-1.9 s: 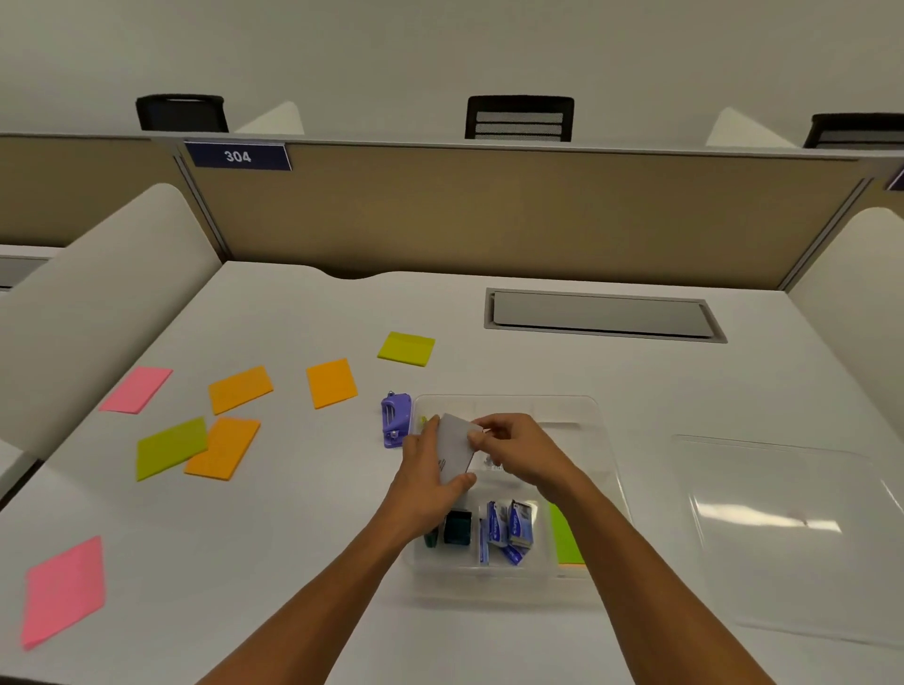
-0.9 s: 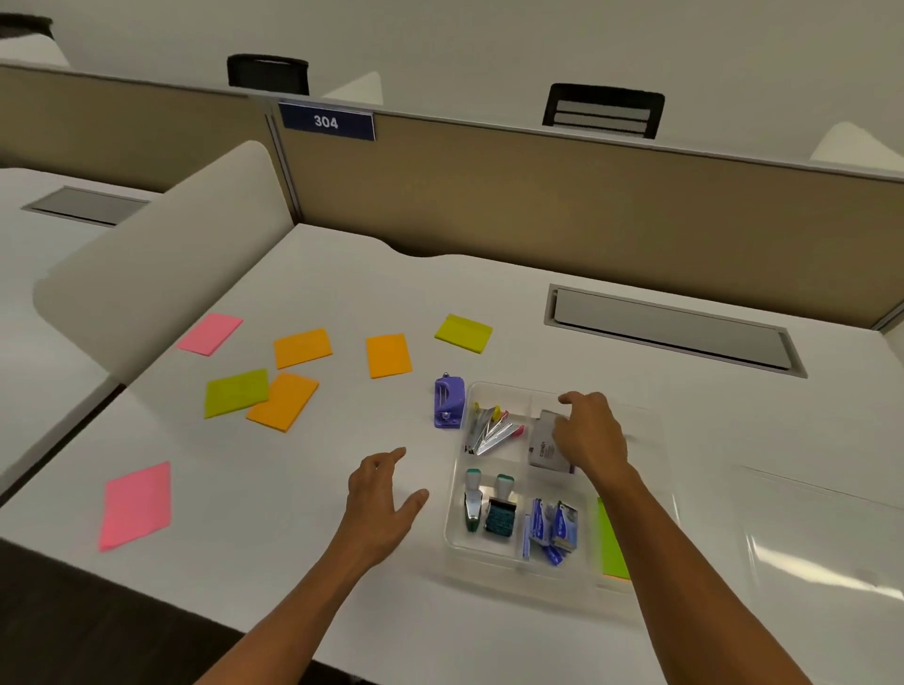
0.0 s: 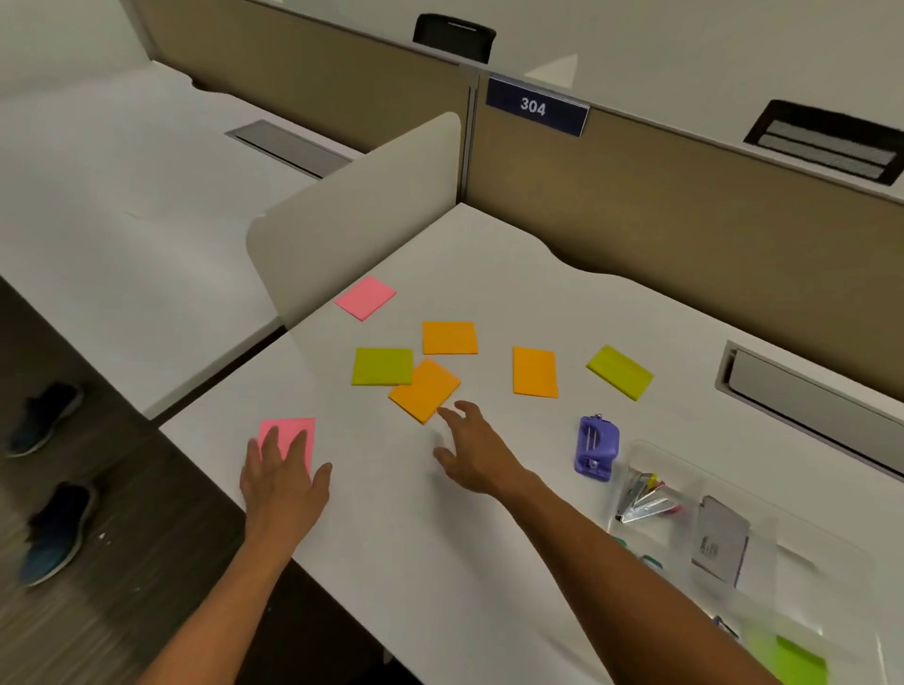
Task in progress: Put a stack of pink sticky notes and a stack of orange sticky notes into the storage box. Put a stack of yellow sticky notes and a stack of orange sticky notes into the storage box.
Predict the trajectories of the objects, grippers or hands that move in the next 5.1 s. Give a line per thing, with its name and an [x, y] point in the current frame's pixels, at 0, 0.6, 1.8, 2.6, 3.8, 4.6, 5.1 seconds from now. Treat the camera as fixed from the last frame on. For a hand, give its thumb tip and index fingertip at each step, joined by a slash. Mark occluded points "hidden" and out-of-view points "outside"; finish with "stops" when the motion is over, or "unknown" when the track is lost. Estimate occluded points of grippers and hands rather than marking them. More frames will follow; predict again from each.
pink sticky note stack: [290, 439] [311, 436] [437, 440] [672, 559] outside outside outside
orange sticky note stack: [425, 390] [418, 386] [488, 469] [838, 656] outside hidden hidden
left hand: [327, 463]/[297, 432] [327, 457]/[284, 394] [432, 447]/[421, 409] [662, 546]/[668, 510] outside/[814, 660] [770, 654]/[751, 619] [585, 534]/[578, 508]
right hand: [435, 447]/[443, 407] [408, 406]/[448, 363] [500, 476]/[521, 443] [886, 668]/[894, 650] outside outside/[842, 645] [640, 562]/[655, 518]

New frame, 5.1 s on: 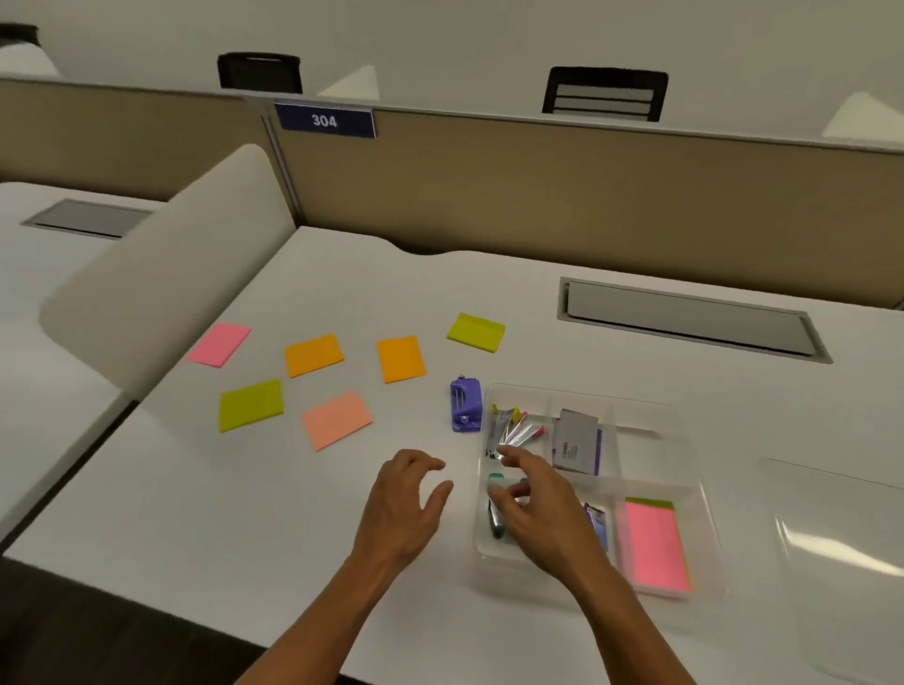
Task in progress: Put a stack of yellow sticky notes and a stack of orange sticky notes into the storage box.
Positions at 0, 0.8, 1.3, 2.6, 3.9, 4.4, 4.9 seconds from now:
pale orange sticky note stack: [336, 421] [336, 421] [323, 412] [341, 481] [721, 545] [744, 572] [744, 572]
yellow sticky note stack: [250, 404] [250, 404] [256, 396] [314, 495] [542, 469] [635, 514] [663, 544]
left hand: [450, 479]/[444, 459] [283, 452]/[261, 424] [282, 412]/[260, 386] [339, 506]/[286, 452] [526, 440]/[524, 436] [620, 493]/[611, 464] [655, 536]/[647, 489]
right hand: [490, 482]/[498, 441] [347, 441]/[377, 409] [315, 426]/[371, 387] [377, 487]/[374, 448] [699, 515]/[675, 478] [720, 536]/[722, 470] [708, 536]/[716, 501]

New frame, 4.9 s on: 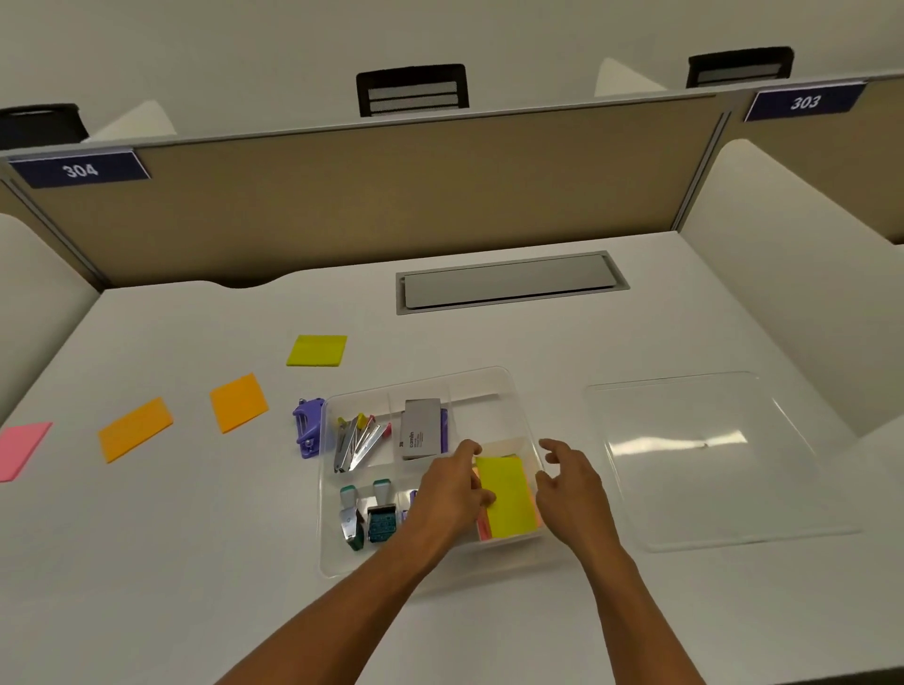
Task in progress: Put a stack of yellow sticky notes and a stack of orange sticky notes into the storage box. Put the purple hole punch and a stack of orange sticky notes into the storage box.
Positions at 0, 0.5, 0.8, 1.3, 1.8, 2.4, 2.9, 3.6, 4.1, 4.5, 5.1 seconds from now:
yellow sticky note stack: [506, 496] [503, 514] stops
purple hole punch: [308, 425] [308, 425] [308, 425] [308, 425] [308, 425] [291, 425] [260, 464] [250, 477] [460, 407] [480, 419] [474, 425]
orange sticky note stack: [239, 403] [239, 403] [239, 403] [239, 403] [239, 403] [244, 400] [231, 442] [214, 466] [303, 444] [418, 450] [489, 482]
left hand: [495, 492]/[484, 450] [457, 476]/[446, 459] [421, 463]/[415, 450] [317, 459]/[305, 441] [232, 466]/[205, 436] [253, 425]/[243, 397] [240, 466]/[215, 414] [199, 460]/[194, 450] [283, 437]/[282, 421] [399, 432]/[400, 422] [468, 464]/[468, 448]
right hand: [539, 474]/[542, 440] [540, 504]/[532, 475] [538, 512]/[535, 474] [470, 480]/[511, 416] [277, 440]/[283, 404] [286, 445]/[300, 409] [266, 480]/[276, 444] [240, 489]/[260, 452] [451, 408]/[470, 378] [469, 419]/[486, 395] [486, 415]/[491, 387]

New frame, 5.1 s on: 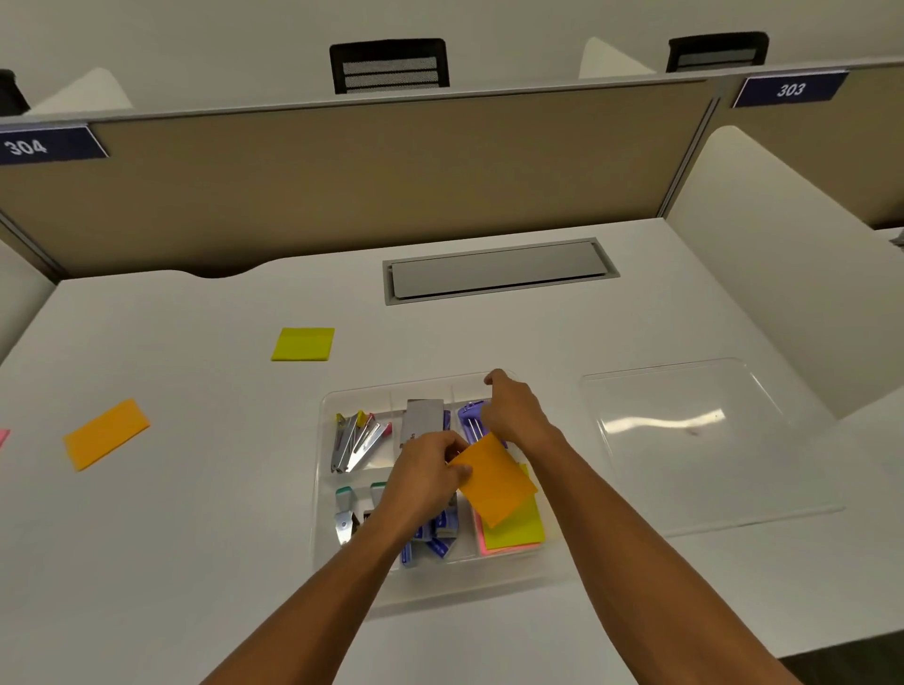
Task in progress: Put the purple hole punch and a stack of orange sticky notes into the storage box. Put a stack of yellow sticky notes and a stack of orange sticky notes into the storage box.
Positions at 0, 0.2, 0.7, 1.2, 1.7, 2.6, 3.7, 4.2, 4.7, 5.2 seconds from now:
orange sticky note stack: [494, 479] [506, 488] [495, 516] stops
orange sticky note stack: [106, 434] [106, 434] [106, 434] [106, 434] [106, 434] [103, 429] [110, 618] [126, 677] outside outside
yellow sticky note stack: [302, 343] [302, 343] [302, 343] [302, 343] [302, 343] [286, 341] [246, 536] [241, 622] [260, 678] outside
left hand: [471, 460]/[470, 443] [480, 456]/[485, 444] [489, 465]/[492, 442] [394, 436]/[385, 411] [216, 457]/[192, 430] [157, 462]/[133, 439] [136, 634]/[133, 611] [160, 668]/[124, 617] [182, 673]/[135, 630] [195, 642]/[194, 638]
right hand: [485, 409]/[489, 380] [503, 382]/[510, 361] [503, 390]/[514, 372] [399, 391]/[408, 370] [281, 402]/[294, 361] [266, 437]/[282, 354] [268, 609]/[260, 564] [256, 651]/[265, 630] outside/[301, 596] [317, 630]/[319, 608]

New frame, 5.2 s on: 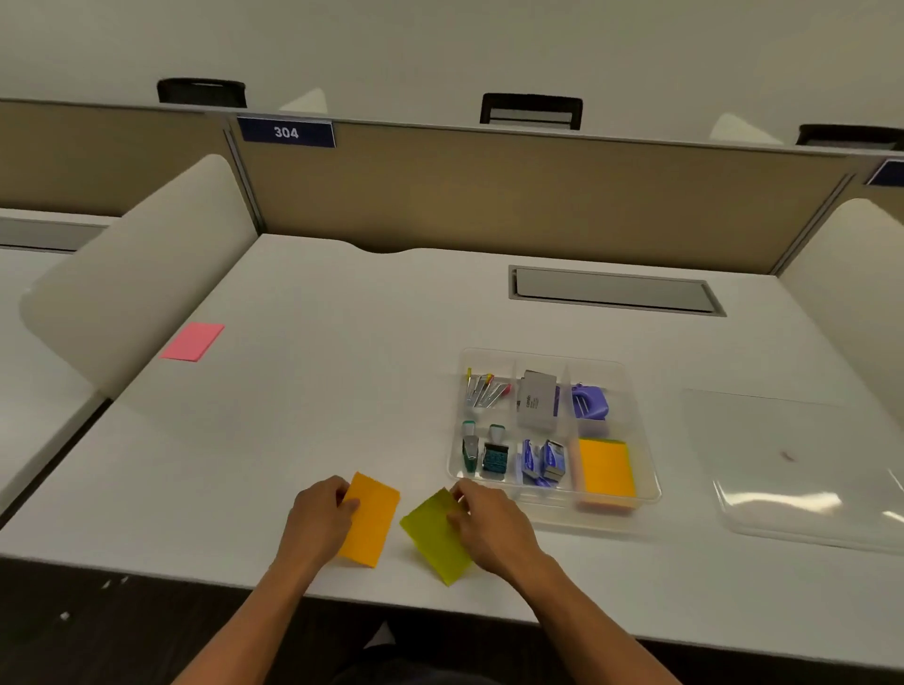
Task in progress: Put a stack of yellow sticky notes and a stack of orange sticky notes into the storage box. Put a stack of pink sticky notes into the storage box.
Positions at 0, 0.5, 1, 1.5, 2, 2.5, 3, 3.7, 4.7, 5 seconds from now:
orange sticky note stack: [367, 520] [434, 455] [519, 429] [546, 434] [601, 452] [604, 460] stops
yellow sticky note stack: [438, 534] [601, 450] [618, 458] [632, 477] [632, 477] hidden hidden hidden hidden hidden
left hand: [355, 494]/[351, 493] [432, 431]/[423, 428] [506, 409]/[502, 404] [529, 424]/[528, 416] [583, 442]/[584, 442] [597, 445]/[596, 453] [599, 459]/[595, 436] [555, 452]/[550, 433] [301, 451]/[271, 417] [270, 424]/[240, 392]
right hand: [451, 507]/[450, 495] [621, 438]/[620, 426] [637, 456]/[631, 441] [641, 470]/[632, 435] [663, 494]/[655, 471] [641, 479]/[635, 461] [628, 465]/[624, 447] [581, 453]/[577, 438] [330, 472]/[361, 423] [309, 453]/[354, 405]

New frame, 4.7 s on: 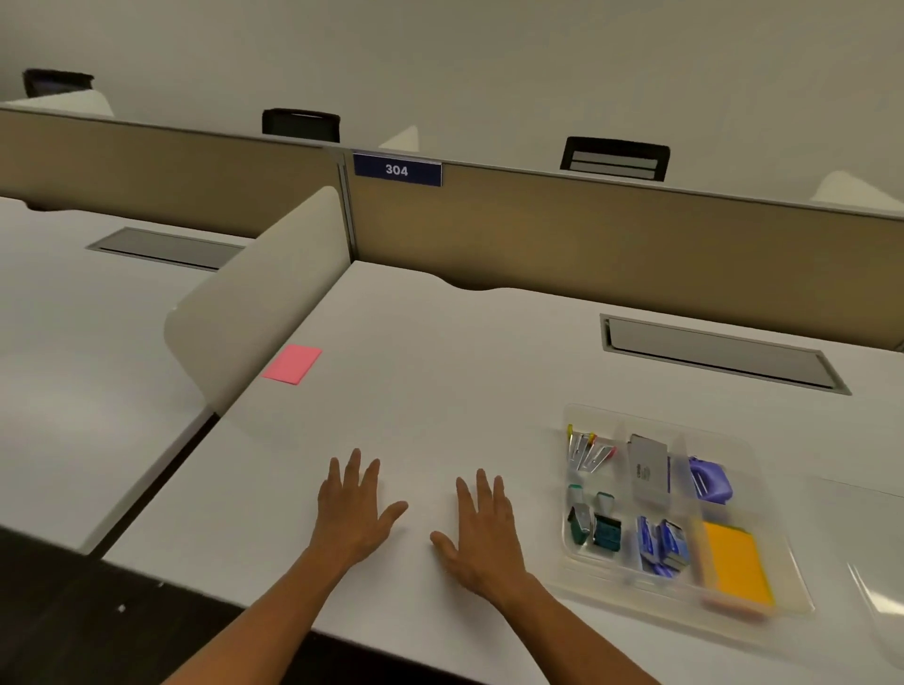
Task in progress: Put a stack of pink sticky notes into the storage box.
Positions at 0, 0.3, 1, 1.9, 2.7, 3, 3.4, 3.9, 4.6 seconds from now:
pink sticky note stack: [292, 363] [292, 363] [293, 361] [344, 453] [382, 496] [451, 503] [550, 528] [701, 542] [734, 564]
left hand: [403, 498]/[372, 455] [370, 462]/[340, 424] [332, 390]/[301, 366] [346, 466]/[318, 453] [376, 507]/[355, 486] [439, 497]/[444, 489] [554, 511]/[553, 509] [610, 524]/[604, 487] [632, 545]/[604, 476]
right hand: [434, 526]/[464, 474] [412, 501]/[455, 453] [415, 496]/[452, 456] [424, 498]/[452, 463] [460, 556]/[468, 512] [490, 530]/[510, 483] [586, 537]/[581, 533] [739, 568]/[732, 564] [776, 585]/[792, 578]

